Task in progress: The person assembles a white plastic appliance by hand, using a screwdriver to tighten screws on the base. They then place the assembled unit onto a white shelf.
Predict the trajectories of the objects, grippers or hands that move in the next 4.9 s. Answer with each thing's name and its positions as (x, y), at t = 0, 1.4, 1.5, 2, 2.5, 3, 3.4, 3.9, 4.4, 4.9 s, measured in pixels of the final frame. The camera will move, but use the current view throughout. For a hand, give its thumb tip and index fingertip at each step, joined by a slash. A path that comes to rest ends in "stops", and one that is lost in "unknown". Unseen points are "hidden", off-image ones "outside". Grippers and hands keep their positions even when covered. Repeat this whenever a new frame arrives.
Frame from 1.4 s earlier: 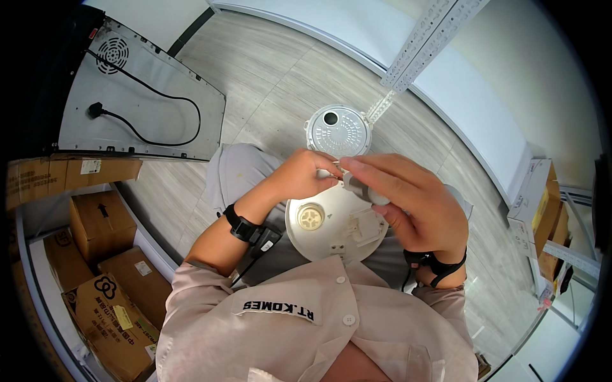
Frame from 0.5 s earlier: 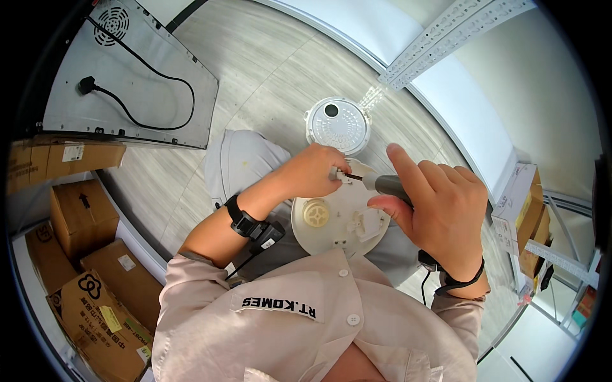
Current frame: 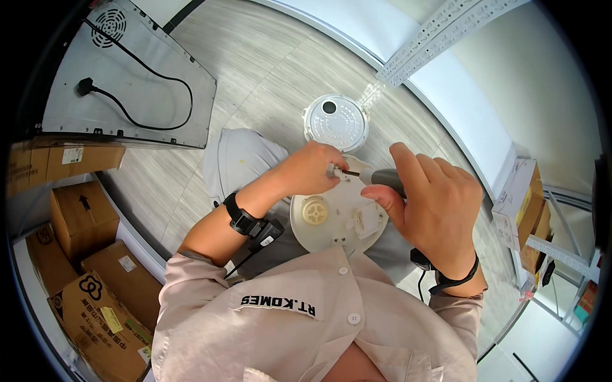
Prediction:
gray-handled screwdriver: (380, 178) (381, 181) (382, 176) (379, 178) (381, 179) (381, 185) (380, 180) (423, 132) (355, 139) (357, 138)
left hand: (335, 180)/(343, 171) (332, 181)/(341, 171) (332, 180)/(340, 171) (332, 180)/(341, 171) (335, 181)/(343, 171) (336, 181)/(344, 171) (337, 182)/(345, 171) (334, 180)/(351, 173) (342, 187)/(346, 183) (345, 178)/(347, 175)
right hand: (380, 189)/(396, 162) (397, 192)/(401, 167) (392, 194)/(397, 166) (386, 198)/(404, 171) (380, 195)/(412, 176) (387, 210)/(399, 187) (373, 201)/(393, 171) (430, 138)/(444, 113) (348, 147)/(350, 134) (351, 139)/(349, 133)

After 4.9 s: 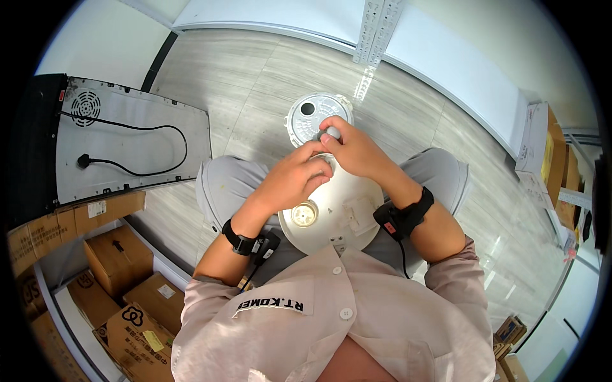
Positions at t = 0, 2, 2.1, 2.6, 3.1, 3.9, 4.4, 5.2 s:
gray-handled screwdriver: (331, 134) (327, 133) (327, 134) (326, 134) (325, 134) (326, 134) (351, 111) (381, 193)
right hand: (323, 136)/(322, 131) (317, 139)/(317, 133) (317, 139)/(317, 133) (316, 140)/(316, 132) (316, 140)/(316, 132) (316, 139)/(316, 132) (346, 123)/(351, 105) (398, 220)/(414, 183)

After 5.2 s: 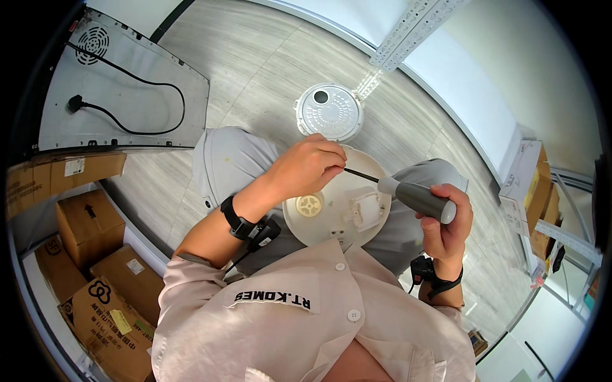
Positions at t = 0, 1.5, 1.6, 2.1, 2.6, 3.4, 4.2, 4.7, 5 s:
gray-handled screwdriver: (404, 192) (369, 170) (370, 167) (377, 160) (376, 174) (374, 170) (373, 169) (371, 171) (366, 170)
left hand: (338, 170)/(341, 166) (337, 170)/(339, 167) (336, 169)/(338, 167) (337, 170)/(341, 162) (336, 169)/(347, 140) (335, 174)/(342, 146) stops
right hand: (418, 220)/(433, 188) (373, 183)/(374, 148) (373, 179)/(375, 143) (387, 172)/(386, 138) (389, 188)/(385, 154) (390, 181)/(388, 145) (383, 184)/(379, 146) (379, 188)/(380, 155) (364, 183)/(382, 164)

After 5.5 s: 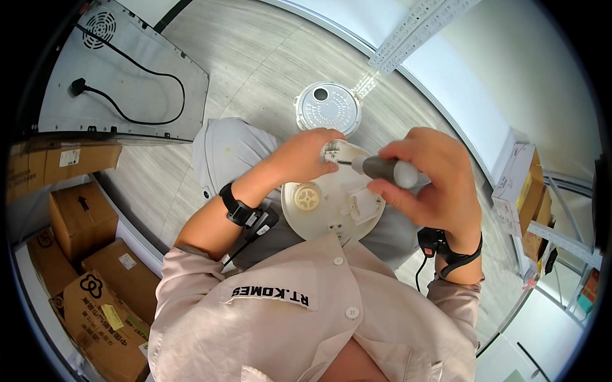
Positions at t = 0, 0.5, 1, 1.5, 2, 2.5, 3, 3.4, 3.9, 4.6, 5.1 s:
gray-handled screwdriver: (375, 168) (393, 99) (334, 90) (348, 106) stops
round white plastic appliance cover: (333, 192) (333, 188) (320, 169) (330, 178) (328, 178) (330, 177) (330, 177) (328, 177) (328, 177) (329, 182) (330, 182)
left hand: (334, 168)/(343, 139) (333, 161)/(341, 135) (316, 141)/(315, 116) (327, 167)/(334, 152) (320, 189)/(322, 189) (318, 159)/(323, 155) (312, 153)/(318, 147) (311, 152)/(313, 144) (313, 151)/(318, 143) (316, 155)/(319, 147) (315, 156)/(319, 148)
right hand: (379, 177)/(389, 152) (405, 106)/(406, 104) (343, 117)/(330, 106) (334, 128)/(340, 114) (333, 127)/(338, 115) (333, 128)/(338, 117) (333, 128)/(338, 117) (332, 128)/(339, 115) (332, 128)/(338, 117) (332, 132)/(337, 119) (335, 133)/(338, 119)

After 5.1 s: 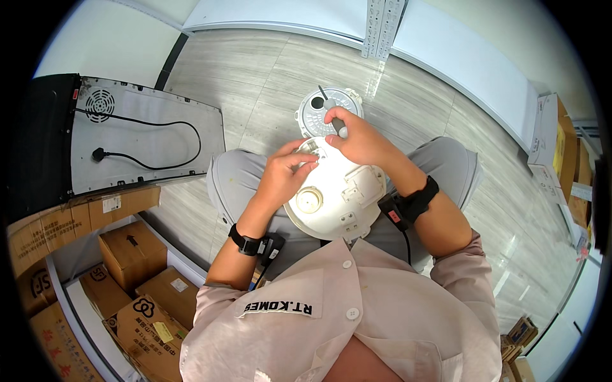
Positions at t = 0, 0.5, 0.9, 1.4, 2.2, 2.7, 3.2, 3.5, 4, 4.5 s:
gray-handled screwdriver: (333, 112) (338, 96) (347, 102) (377, 149) (360, 133) (346, 137) stops
left hand: (315, 166)/(317, 157) (315, 165)/(318, 157) (318, 166)/(321, 158) (321, 165)/(321, 158) (325, 178)/(323, 167) (315, 174)/(315, 164) (366, 182)/(360, 177) (367, 177)/(364, 178) (368, 178)/(365, 177) (335, 175)/(335, 170)
right hand: (328, 139)/(329, 125) (341, 127)/(336, 110) (361, 143)/(352, 114) (370, 173)/(375, 130) (363, 141)/(357, 131) (347, 142)/(340, 135) (349, 142)/(342, 133) (349, 142)/(333, 130) stops

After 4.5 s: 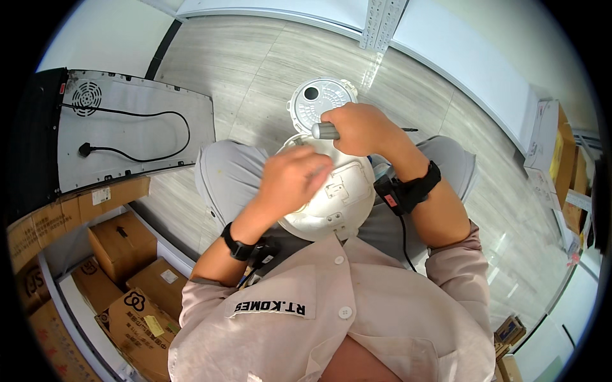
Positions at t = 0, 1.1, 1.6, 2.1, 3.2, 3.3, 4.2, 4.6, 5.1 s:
gray-handled screwdriver: (341, 131) (343, 133) (342, 132) (345, 132) (347, 135) (347, 135) (386, 118) (342, 149) (330, 151)
left hand: (326, 172)/(326, 167) (299, 164)/(299, 159) (296, 161)/(296, 156) (298, 166)/(303, 158) (302, 170)/(304, 163) (302, 170)/(304, 163) (308, 172)/(309, 165) stops
right hand: (342, 139)/(327, 124) (344, 139)/(329, 129) (343, 138)/(333, 132) (345, 141)/(328, 131) (345, 143)/(329, 131) (345, 143)/(329, 130) (399, 113)/(392, 78) (322, 164)/(335, 134) (311, 170)/(322, 144)

